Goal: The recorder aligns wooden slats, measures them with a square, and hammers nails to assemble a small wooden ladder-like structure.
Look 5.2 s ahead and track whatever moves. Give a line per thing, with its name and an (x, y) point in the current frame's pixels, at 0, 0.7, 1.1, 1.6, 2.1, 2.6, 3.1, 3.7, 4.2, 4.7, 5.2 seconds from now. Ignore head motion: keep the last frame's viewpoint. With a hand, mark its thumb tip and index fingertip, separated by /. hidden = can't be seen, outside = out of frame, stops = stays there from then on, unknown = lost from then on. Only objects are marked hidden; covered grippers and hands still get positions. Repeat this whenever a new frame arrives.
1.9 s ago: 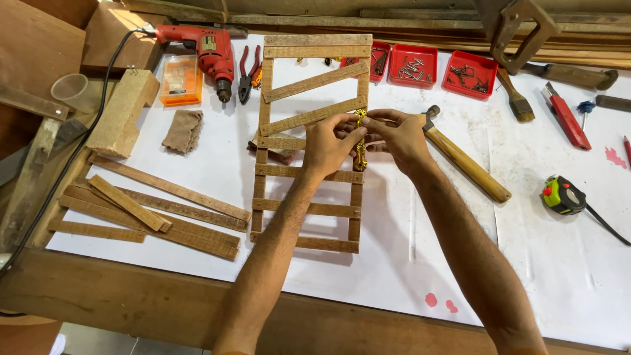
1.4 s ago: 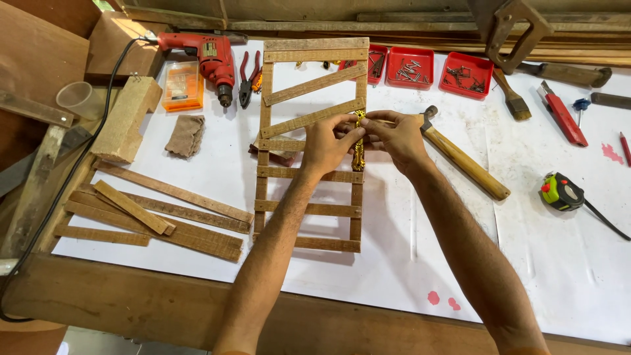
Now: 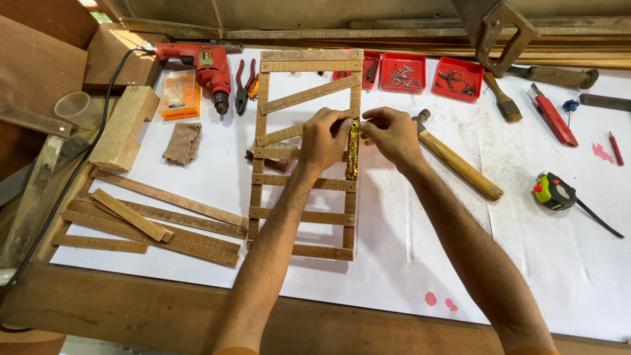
wooden ladder-like frame: (306, 154) (306, 154) (306, 154) (306, 154) (306, 154) (306, 154) (306, 154) (306, 154) (291, 215) (283, 206) (288, 195)
ornate gold handle: (353, 149) (348, 158) (348, 158) (348, 158) (348, 158) (348, 158) (348, 158) (333, 200) (332, 208) (322, 191) (328, 174)
rectangular wooden block: (363, 138) (363, 138) (363, 138) (363, 138) (363, 138) (363, 138) (363, 138) (363, 138) (363, 138) (348, 172) (349, 167)
left hand: (350, 120)/(350, 116) (378, 112)/(376, 110) (393, 93)/(392, 92) (376, 91)/(375, 88) (373, 106)/(370, 104) (372, 114)/(370, 107) (371, 110)/(371, 102) (345, 178)/(335, 174) (347, 195)/(337, 184) (334, 174)/(325, 164) (343, 165)/(332, 154)
right hand: (362, 125)/(364, 118) (389, 118)/(388, 116) (410, 97)/(408, 97) (385, 99)/(382, 92) (380, 110)/(379, 105) (381, 113)/(374, 99) (381, 104)/(380, 99) (362, 161)/(359, 160) (359, 177)/(357, 175) (355, 190)/(370, 152) (362, 183)/(379, 153)

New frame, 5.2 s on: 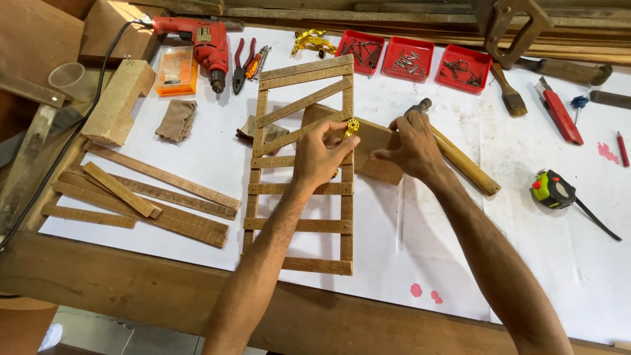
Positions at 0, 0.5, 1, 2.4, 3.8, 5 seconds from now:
wooden ladder-like frame: (301, 166) (323, 165) (318, 160) (328, 163) stops
ornate gold handle: (344, 144) (369, 141) (372, 136) (368, 145) (376, 154) (375, 151)
rectangular wooden block: (363, 144) (385, 143) (388, 141) (383, 131) (386, 149) (386, 149)
left hand: (357, 141)/(346, 130) (367, 130)/(358, 121) (368, 136)/(360, 131) (368, 123)/(358, 130) (368, 123)/(363, 125) (370, 135)/(360, 123)
right hand: (374, 163)/(393, 133) (395, 158)/(413, 140) (393, 158)/(412, 142) (375, 143)/(385, 157) (375, 145)/(378, 132) (377, 145)/(378, 125)

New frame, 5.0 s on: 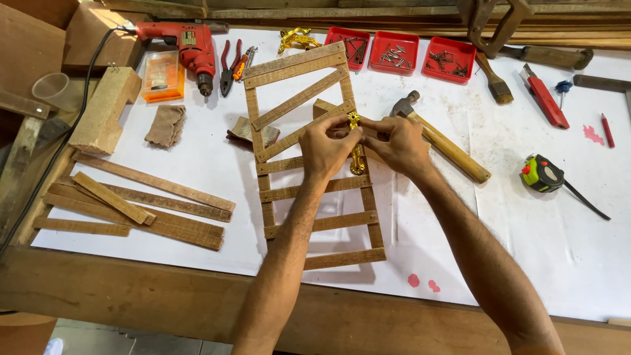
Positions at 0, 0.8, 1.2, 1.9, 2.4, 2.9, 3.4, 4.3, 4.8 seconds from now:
ornate gold handle: (356, 144) (360, 144) (359, 145) (362, 148) (362, 147) (346, 149) (351, 152) (342, 145) (340, 145)
claw hammer with wooden handle: (443, 143) (443, 143) (443, 143) (443, 143) (443, 143) (443, 143) (443, 143) (420, 122) (427, 129)
left hand: (355, 131)/(345, 120) (362, 129)/(349, 123) (362, 129)/(350, 127) (363, 130)/(351, 126) (361, 129)/(352, 125) (344, 124)/(342, 121) (354, 125)/(349, 118) (347, 119)/(339, 113) (343, 118)/(337, 114)
right hand: (363, 141)/(362, 121) (366, 101)/(356, 89) (355, 106)/(354, 101) (362, 115)/(354, 111) (362, 123)/(352, 114) (361, 126)/(350, 115) (362, 126)/(352, 115) (396, 118)/(398, 112) (396, 113)/(398, 107)

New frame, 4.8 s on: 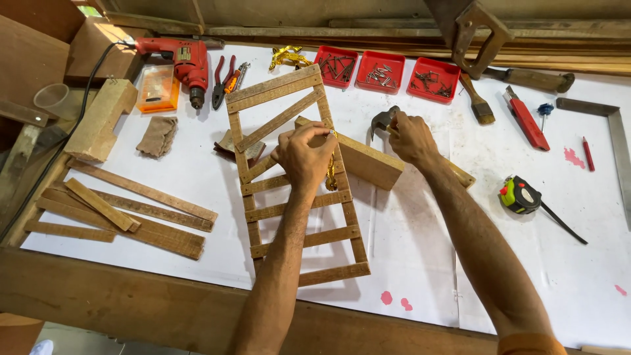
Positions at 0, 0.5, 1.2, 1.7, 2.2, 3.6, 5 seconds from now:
wooden ladder-like frame: (292, 177) (297, 178) (303, 178) (304, 180) (304, 180) (309, 178) (321, 181)
ornate gold handle: (331, 165) (333, 161) (339, 164) (339, 165) (338, 164) (329, 146) (340, 151)
rectangular wooden block: (357, 158) (357, 158) (357, 158) (357, 158) (357, 158) (363, 152) (369, 150)
claw hammer with wooden handle: (424, 150) (386, 131) (388, 141) (389, 139) (390, 146) (417, 155) (379, 139)
left hand: (336, 138)/(329, 134) (341, 133)/(332, 134) (346, 133)/(339, 135) (349, 133)/(339, 135) (351, 132)/(338, 136) (334, 134)/(328, 161) (337, 131)/(335, 157)
right hand: (393, 132)/(395, 126) (362, 131)/(359, 117) (366, 136)/(362, 119) (372, 137)/(364, 123) (371, 139)/(367, 121) (378, 149)/(393, 142) (347, 119)/(360, 120)

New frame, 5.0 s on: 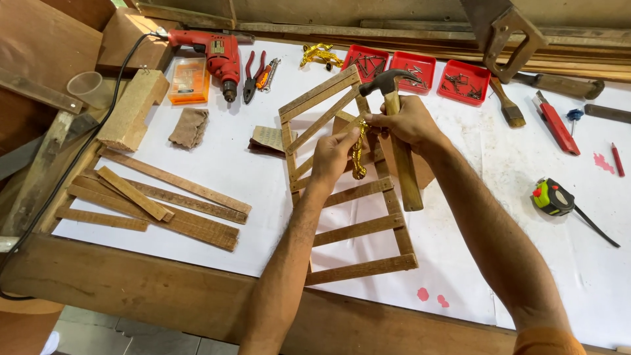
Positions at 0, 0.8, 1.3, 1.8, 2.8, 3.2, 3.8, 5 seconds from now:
wooden ladder-like frame: (338, 177) (341, 175) (338, 176) (337, 177) (335, 179) (332, 176) (330, 177) (322, 179)
ornate gold handle: (358, 149) (368, 148) (366, 151) (374, 153) (373, 153) (370, 150) (369, 152) (366, 157)
claw hammer with wooden handle: (399, 138) (399, 140) (399, 145) (398, 147) (397, 148) (406, 143) (425, 136) (410, 129)
left hand: (357, 129)/(353, 155) (365, 133)/(369, 149) (364, 135)/(361, 157) (368, 136)/(368, 154) (368, 139)/(364, 140) (365, 138)/(358, 140) (364, 134)/(365, 143) (361, 135)/(358, 142)
right hand: (367, 118)/(378, 121) (372, 114)/(384, 117) (372, 122)/(382, 125) (371, 124)/(381, 127) (368, 125)/(378, 128) (378, 118)/(380, 119) (374, 126)/(382, 126) (379, 123)/(381, 122)

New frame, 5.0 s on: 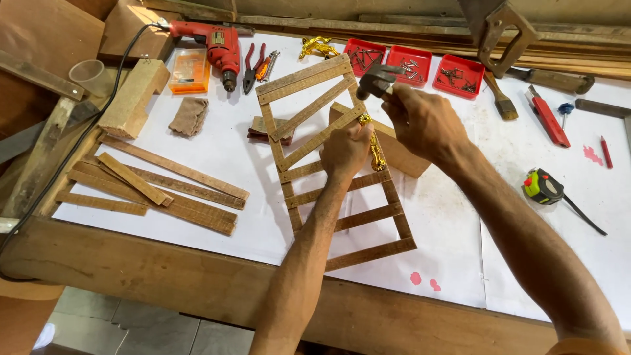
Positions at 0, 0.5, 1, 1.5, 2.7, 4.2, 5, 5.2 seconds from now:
wooden ladder-like frame: (330, 165) (327, 163) (327, 161) (320, 160) (314, 153) stops
ornate gold handle: (374, 143) (372, 144) (373, 145) (362, 146) (363, 140) stops
claw hammer with wooden handle: (419, 113) (420, 121) (416, 127) (419, 133) (416, 125) (409, 152) (413, 120) (413, 126)
left hand: (369, 122)/(366, 128) (370, 124)/(362, 141) (372, 125)/(362, 135) (363, 130)/(357, 136) (368, 123)/(356, 139) stops
right hand: (389, 107)/(391, 107) (390, 110)/(394, 109) (388, 113)/(396, 117) (389, 132)/(405, 119) (385, 110)/(392, 115) (387, 120)/(395, 117) (388, 112)/(389, 107) (386, 115)/(389, 117)

